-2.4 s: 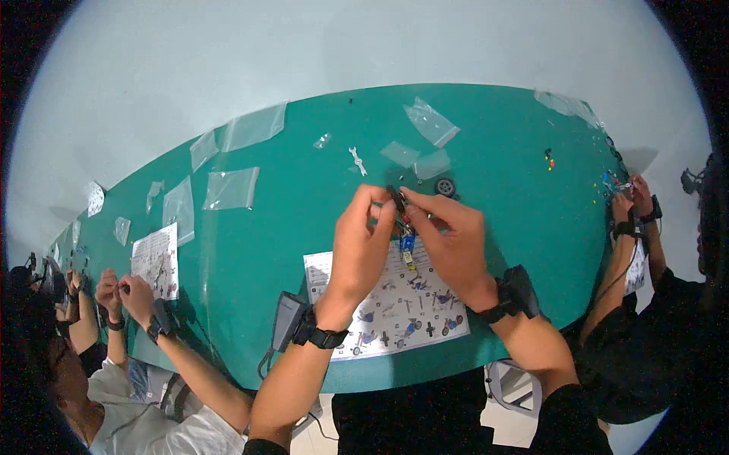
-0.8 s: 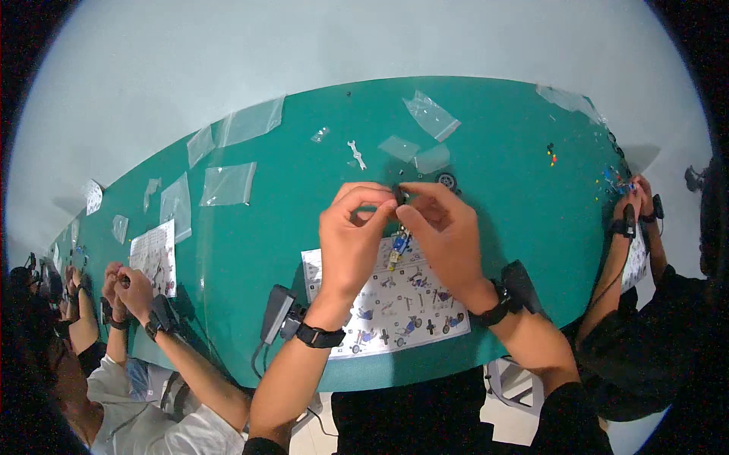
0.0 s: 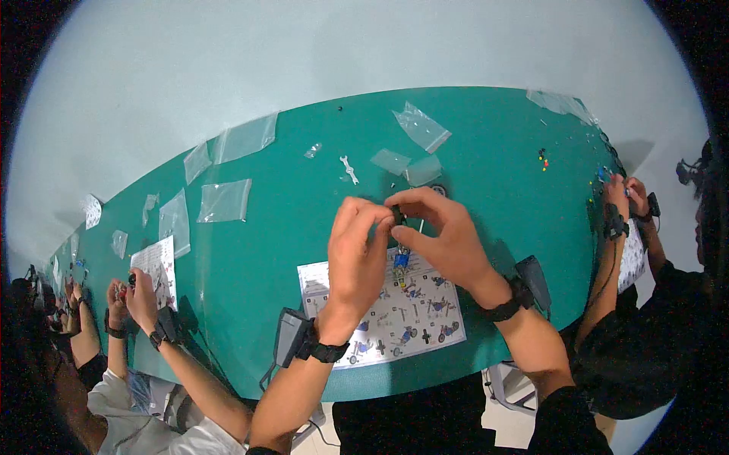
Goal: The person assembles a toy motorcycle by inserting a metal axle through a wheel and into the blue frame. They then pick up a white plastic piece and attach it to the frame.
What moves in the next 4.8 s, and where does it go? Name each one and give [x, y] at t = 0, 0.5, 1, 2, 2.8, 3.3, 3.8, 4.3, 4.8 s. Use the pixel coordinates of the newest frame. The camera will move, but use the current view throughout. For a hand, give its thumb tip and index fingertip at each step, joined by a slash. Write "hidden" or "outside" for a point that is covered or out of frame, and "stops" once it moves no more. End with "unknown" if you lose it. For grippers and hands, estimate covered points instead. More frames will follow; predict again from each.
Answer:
left hand: [384, 222]/[388, 216] [386, 219]/[386, 222] [384, 214]/[382, 228] [383, 213]/[383, 224] [388, 214]/[388, 229] [382, 214]/[385, 229] [380, 215]/[384, 230] [384, 216]/[386, 231] [375, 211]/[379, 230]

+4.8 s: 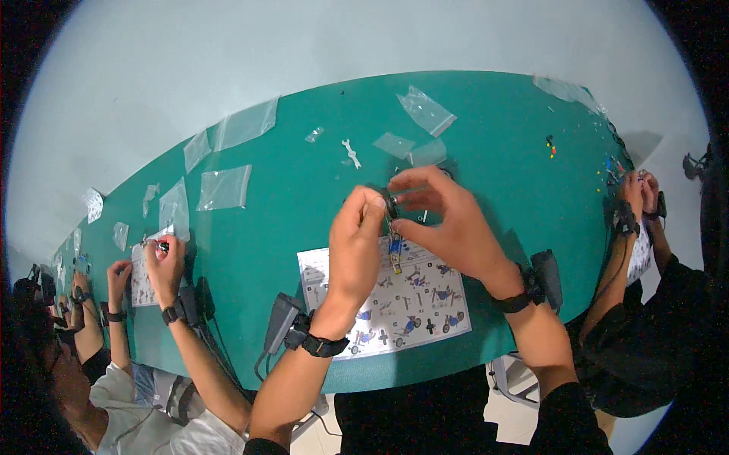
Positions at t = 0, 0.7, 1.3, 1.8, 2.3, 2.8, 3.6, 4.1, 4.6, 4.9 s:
blue toy motorcycle frame: [395, 243] [476, 180] [492, 168] [505, 171] [484, 175] [431, 210] [423, 214] [414, 221] stops
black toy wheel: [391, 205] [473, 128] [496, 118] [506, 129] [476, 135] [420, 161] [414, 167] stops
left hand: [377, 196]/[382, 215] [402, 229]/[407, 202] [465, 203]/[467, 188] [459, 190]/[462, 184] [455, 188]/[447, 178] [414, 169]/[410, 164] [408, 176]/[406, 165] [403, 177]/[400, 168] [409, 178]/[407, 166] [380, 164]/[385, 158]
right hand: [398, 220]/[397, 186] [476, 143]/[476, 131] [500, 132]/[494, 120] [510, 136]/[503, 131] [487, 143]/[478, 139] [433, 173]/[427, 159] [429, 184]/[428, 165] [417, 191]/[422, 173] [417, 187]/[415, 171] [427, 175]/[415, 167]

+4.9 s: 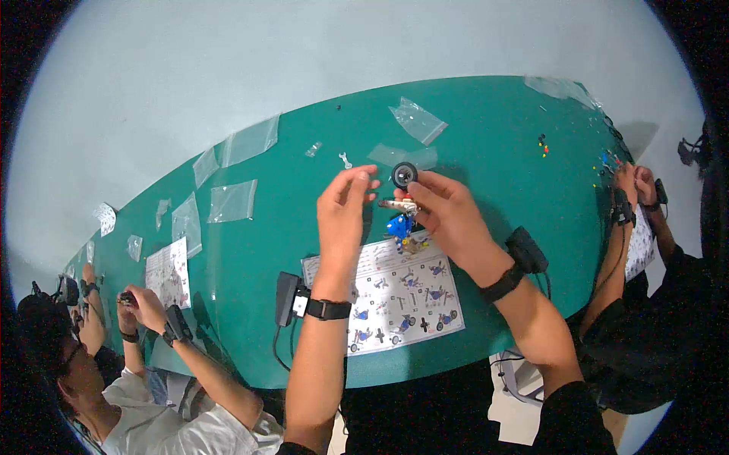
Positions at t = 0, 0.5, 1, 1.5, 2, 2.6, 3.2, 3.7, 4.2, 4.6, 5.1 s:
blue toy motorcycle frame: [401, 224] [415, 220] [409, 221] [417, 233] [418, 236] [419, 227] [415, 224] [415, 226] [415, 226] [417, 230] [404, 234]
black toy wheel: [404, 175] [410, 173] [406, 175] [401, 184] [395, 189] [390, 188] [392, 189] [394, 189] [394, 191] [395, 192] [383, 185]
left hand: [370, 175]/[375, 169] [399, 215]/[395, 201] [394, 204]/[388, 192] [399, 203]/[392, 193] [401, 202]/[388, 170] [406, 203]/[387, 173] [404, 204]/[392, 176] [402, 204]/[390, 176] [403, 207]/[393, 175] [399, 207]/[390, 176] [391, 198]/[377, 170]
right hand: [412, 183]/[403, 175] [421, 178]/[409, 172] [419, 182]/[410, 175] [414, 188]/[401, 189] [410, 196]/[409, 190] [404, 204]/[401, 194] [407, 198]/[402, 190] [407, 196]/[404, 190] [407, 194]/[404, 190] [408, 199]/[406, 201] [404, 205]/[394, 189]

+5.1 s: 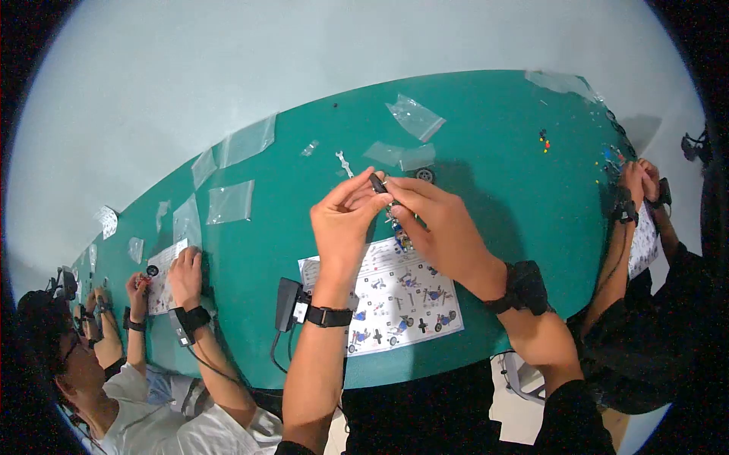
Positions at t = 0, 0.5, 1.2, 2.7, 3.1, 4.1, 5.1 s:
blue toy motorcycle frame: [400, 233] [398, 225] [335, 206] [382, 239] [384, 240] [386, 252] [361, 236]
black toy wheel: [378, 184] [386, 178] [318, 166] [381, 199] [381, 202] [385, 201] [376, 202]
left hand: [387, 197]/[372, 169] [389, 192]/[385, 175] [321, 173]/[321, 159] [386, 215]/[373, 192] [389, 219]/[376, 194] [393, 217]/[382, 197] [385, 216]/[372, 190]
right hand: [399, 205]/[389, 188] [403, 196]/[401, 178] [421, 179]/[427, 169] [394, 208]/[391, 198] [401, 208]/[394, 203] [400, 209]/[393, 199] [393, 210]/[391, 196]

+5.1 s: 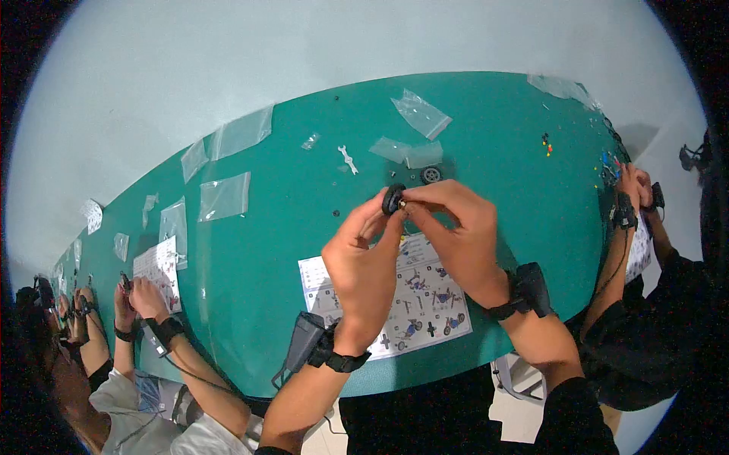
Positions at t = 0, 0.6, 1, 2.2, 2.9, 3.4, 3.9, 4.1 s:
blue toy motorcycle frame: [376, 237] [377, 237] [384, 238] [384, 220] [404, 222] [409, 249] stops
black toy wheel: [393, 200] [396, 204] [402, 202] [394, 193] [418, 197] [407, 197] [399, 194] [400, 197]
left hand: [401, 216]/[388, 187] [395, 217]/[385, 199] [400, 215]/[394, 195] [396, 210]/[384, 185] [414, 220]/[405, 193] [407, 218]/[395, 190] stops
right hand: [411, 210]/[411, 195] [405, 219]/[413, 205] [418, 207]/[422, 199] [421, 183]/[419, 194] [424, 186]/[422, 203] [418, 194]/[425, 193] stops

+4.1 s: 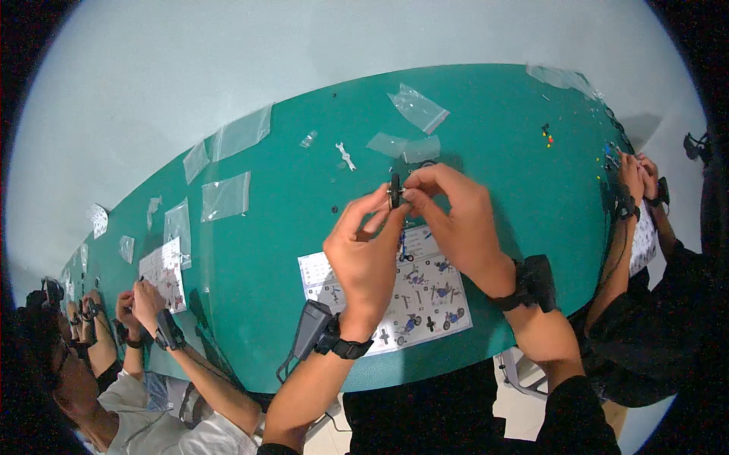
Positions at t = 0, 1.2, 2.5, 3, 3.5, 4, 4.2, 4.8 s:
blue toy motorcycle frame: [402, 241] [344, 214] [391, 221] [382, 217] [392, 226] [387, 224] [385, 221] [367, 215]
black toy wheel: [395, 191] [356, 179] [388, 184] [370, 181] [383, 184] [379, 183] [380, 185] [383, 190]
small metal screwdriver: hidden [420, 206] hidden [390, 188] [391, 194] [393, 188] [396, 190] [399, 196]
left hand: [399, 210]/[385, 183] [362, 192]/[348, 170] [382, 194]/[379, 176] [375, 194]/[369, 174] [385, 194]/[384, 177] [382, 197]/[380, 177] [385, 200]/[376, 177] [383, 204]/[375, 181]
right hand: [411, 194]/[414, 183] [436, 203]/[434, 194] [400, 203]/[405, 195] [408, 197]/[407, 188] [410, 205]/[406, 193] [418, 207]/[412, 188] [421, 218]/[411, 196] [409, 202]/[410, 205]

